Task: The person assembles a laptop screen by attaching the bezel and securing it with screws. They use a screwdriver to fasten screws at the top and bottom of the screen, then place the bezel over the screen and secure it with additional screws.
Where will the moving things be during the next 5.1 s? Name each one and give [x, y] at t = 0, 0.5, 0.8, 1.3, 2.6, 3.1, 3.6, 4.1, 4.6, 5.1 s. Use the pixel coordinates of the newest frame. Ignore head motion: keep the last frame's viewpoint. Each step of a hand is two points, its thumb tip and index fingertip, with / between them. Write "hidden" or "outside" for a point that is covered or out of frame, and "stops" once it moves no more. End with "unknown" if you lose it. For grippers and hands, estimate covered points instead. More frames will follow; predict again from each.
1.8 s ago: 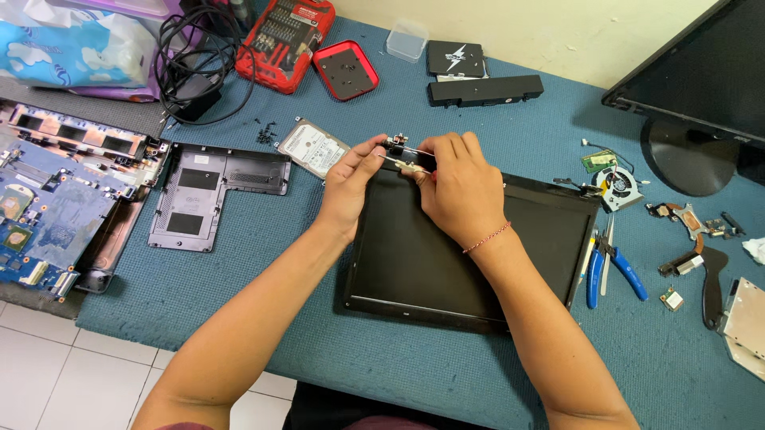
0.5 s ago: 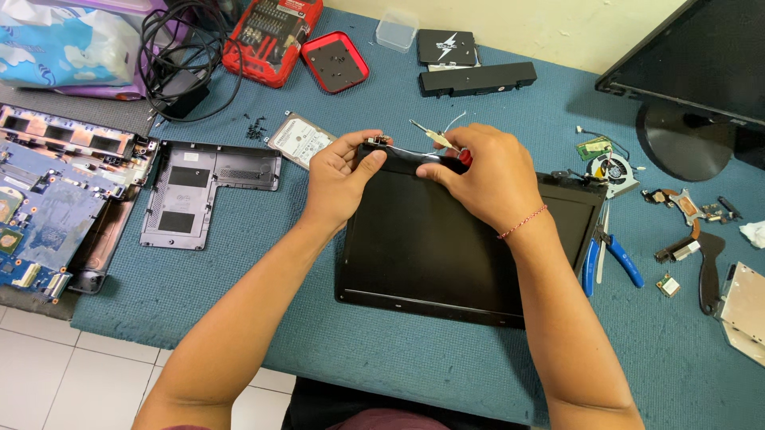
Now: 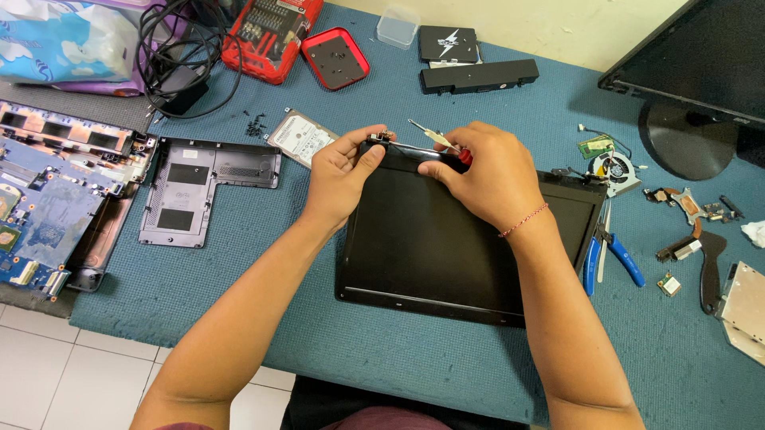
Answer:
black laptop screen assembly: [469, 236] [468, 238] [468, 237] [469, 237] [465, 233] [444, 231] stops
red and black handled screwdriver: [464, 155] [461, 156] [465, 154] [466, 152] [465, 149] [633, 154] [589, 200] [586, 200] [564, 203] [548, 200]
left hand: [383, 144]/[384, 126] [383, 146]/[381, 127] [378, 145]/[379, 118] [374, 144]/[377, 119] [368, 154]/[373, 175] [362, 158]/[348, 171] [367, 175]/[354, 152] [373, 167]/[371, 154] [413, 183]/[419, 175] [449, 232]/[445, 200]
right hand: [425, 169]/[442, 153] [423, 170]/[437, 154] [427, 169]/[442, 155] [428, 168]/[444, 154] [427, 166]/[445, 157] [593, 140]/[588, 149] [555, 202]/[559, 190] [553, 196]/[561, 188] [550, 200]/[554, 197] [548, 201]/[546, 196]

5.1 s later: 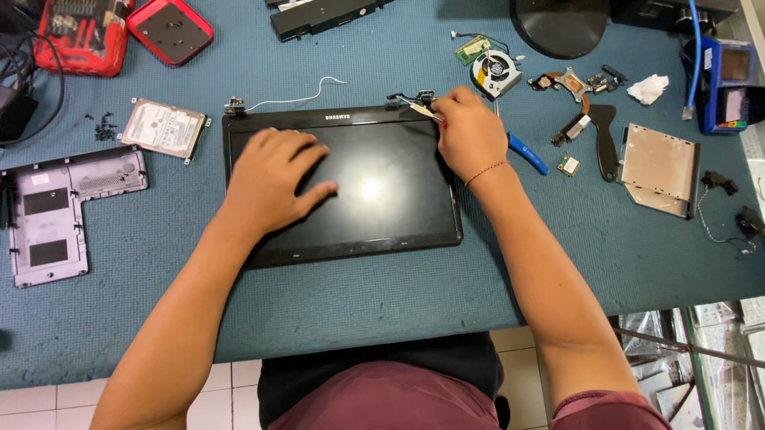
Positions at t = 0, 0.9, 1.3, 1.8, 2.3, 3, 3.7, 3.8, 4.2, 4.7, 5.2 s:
black laptop screen assembly: [344, 185] [340, 182] [333, 161] [408, 129] [411, 110] [334, 35] [327, 43] [347, 52] [319, 26] [301, 17] [209, 48]
red and black handled screwdriver: [439, 121] [465, 115] [469, 108] [556, 129] [538, 152] [499, 86] [452, 126] [447, 130] [520, 57] [464, 53] [438, 72]
left hand: [336, 180]/[322, 149] [400, 248]/[407, 239] [378, 210]/[383, 199] [333, 175]/[321, 148] [378, 143]/[350, 90] [274, 7]/outside [353, 25]/[338, 27] [347, 23]/[338, 32] outside outside [369, 29]/[374, 45]
right hand: [438, 121]/[435, 116] [450, 127]/[447, 110] [455, 100]/[449, 88] [546, 109]/[540, 73] [511, 121]/[530, 87] [419, 34]/outside [419, 48]/[408, 24] [422, 50]/[407, 46] [411, 83]/outside [388, 58]/[404, 21] [366, 75]/[380, 51]

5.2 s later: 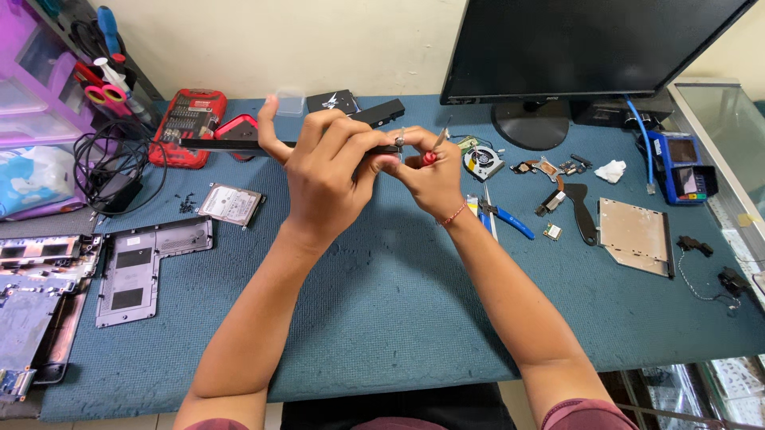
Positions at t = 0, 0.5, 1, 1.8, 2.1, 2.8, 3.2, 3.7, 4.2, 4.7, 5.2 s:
black laptop screen assembly: [285, 146] [285, 147] [286, 149] [309, 142] [336, 137] [369, 144] [372, 136] [361, 128] [382, 107] [341, 129] [340, 156]
red and black handled screwdriver: [429, 158] [417, 158] [410, 164] [428, 153] [434, 144] [409, 172] [441, 167] [483, 164] [541, 128] [513, 143] [453, 155]
left hand: [381, 134]/[383, 142] [389, 138]/[382, 145] [392, 139]/[385, 144] [409, 160]/[410, 157] [401, 154]/[422, 154] [403, 162]/[396, 172] [328, 181]/[281, 83] [317, 137]/[313, 129] [307, 109]/[295, 104] [325, 120]/[314, 109] [361, 141]/[355, 128]
right hand: [380, 160]/[390, 145] [380, 159]/[385, 154] [376, 171]/[378, 154] [403, 150]/[403, 137] [409, 149]/[409, 130] [420, 167]/[415, 164] [457, 130]/[427, 128] [457, 125]/[451, 118] [494, 112]/[501, 104] [449, 127]/[456, 113] [418, 142]/[422, 134]

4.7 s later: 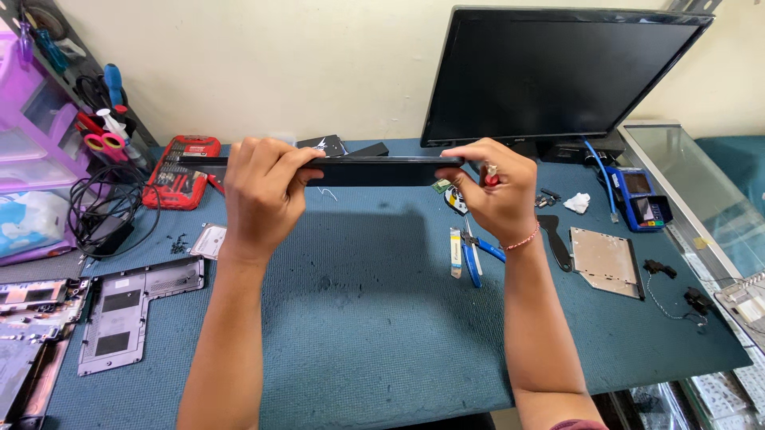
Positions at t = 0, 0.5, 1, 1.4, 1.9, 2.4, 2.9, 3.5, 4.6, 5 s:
black laptop screen assembly: [341, 170] [338, 194] [345, 196] [347, 202] [338, 189] [347, 187] [355, 191] [358, 181] [323, 191] [330, 244]
red and black handled screwdriver: [491, 179] [439, 191] [423, 197] [430, 191] [440, 185] [405, 195] [393, 198] [415, 186] [400, 236] [323, 309]
left hand: [326, 162]/[316, 153] [356, 180]/[351, 169] [372, 185]/[365, 175] [357, 182]/[349, 159] [293, 156]/[279, 156] [310, 159]/[301, 147] [327, 165]/[313, 153] [322, 156]/[316, 148] [273, 162]/[260, 165] [233, 203]/[226, 189]
right hand: [436, 166]/[441, 154] [408, 180]/[411, 173] [402, 187]/[403, 182] [403, 186]/[408, 181] [411, 178]/[417, 169] [389, 177]/[386, 174] [359, 181]/[361, 155] [373, 165]/[386, 155] [361, 215]/[365, 208] [310, 300]/[314, 293]

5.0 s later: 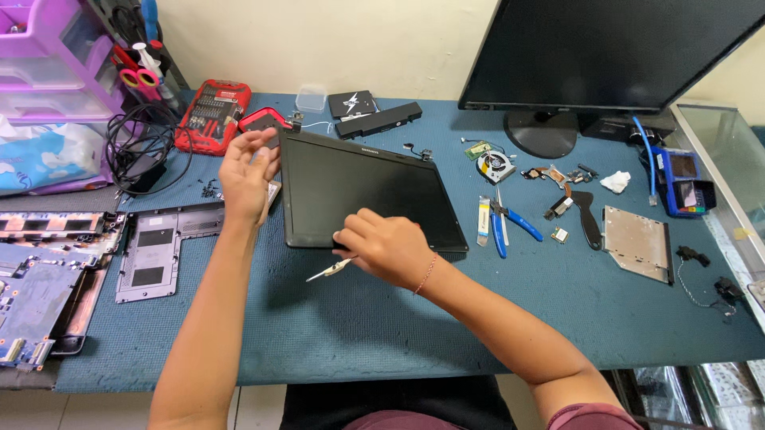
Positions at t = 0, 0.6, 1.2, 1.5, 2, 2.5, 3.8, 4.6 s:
black laptop screen assembly: [365, 195] [378, 213] [391, 216] [386, 213] stops
red and black handled screwdriver: [353, 259] [473, 194] [434, 199] [419, 197] [419, 215] [407, 214] [397, 201] [395, 203]
left hand: [266, 148]/[260, 133] [289, 182]/[281, 157] [371, 203]/[364, 179] [382, 209]/[377, 187] [382, 213]/[376, 183] [391, 210]/[388, 196] [352, 183]/[344, 180] [356, 188]/[347, 184]
right hand: [340, 249]/[345, 242] [455, 195]/[459, 193] [438, 195]/[426, 179] [425, 197]/[411, 180] [420, 219]/[415, 203] [406, 215]/[401, 209] [398, 208]/[396, 203] [398, 208]/[397, 202]

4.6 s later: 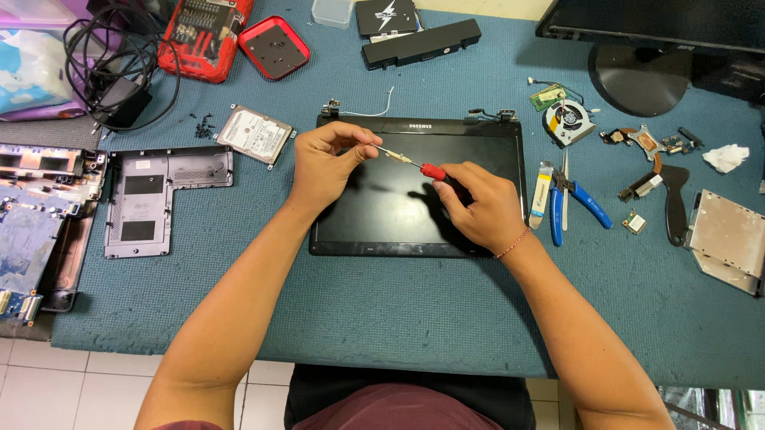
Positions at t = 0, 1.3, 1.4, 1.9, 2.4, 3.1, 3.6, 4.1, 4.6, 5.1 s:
red and black handled screwdriver: [432, 172] [436, 167] [436, 166] [443, 164] [450, 159] [444, 164] [448, 165] [448, 170] stops
left hand: [382, 147]/[371, 141] [390, 154]/[384, 146] [389, 153]/[384, 144] [381, 139]/[379, 131] [381, 139]/[381, 132] [390, 149]/[403, 152] [386, 149]/[395, 146] [376, 141]/[383, 135] [379, 140]/[381, 133] [386, 147]/[386, 140]
right hand: [435, 180]/[434, 171] [453, 174]/[455, 161] [455, 170]/[455, 161] [460, 170]/[463, 163] [464, 167]/[471, 158] [454, 180]/[461, 166] [457, 181]/[466, 165] [459, 183]/[466, 169] [465, 180]/[469, 167] [463, 178]/[469, 169]

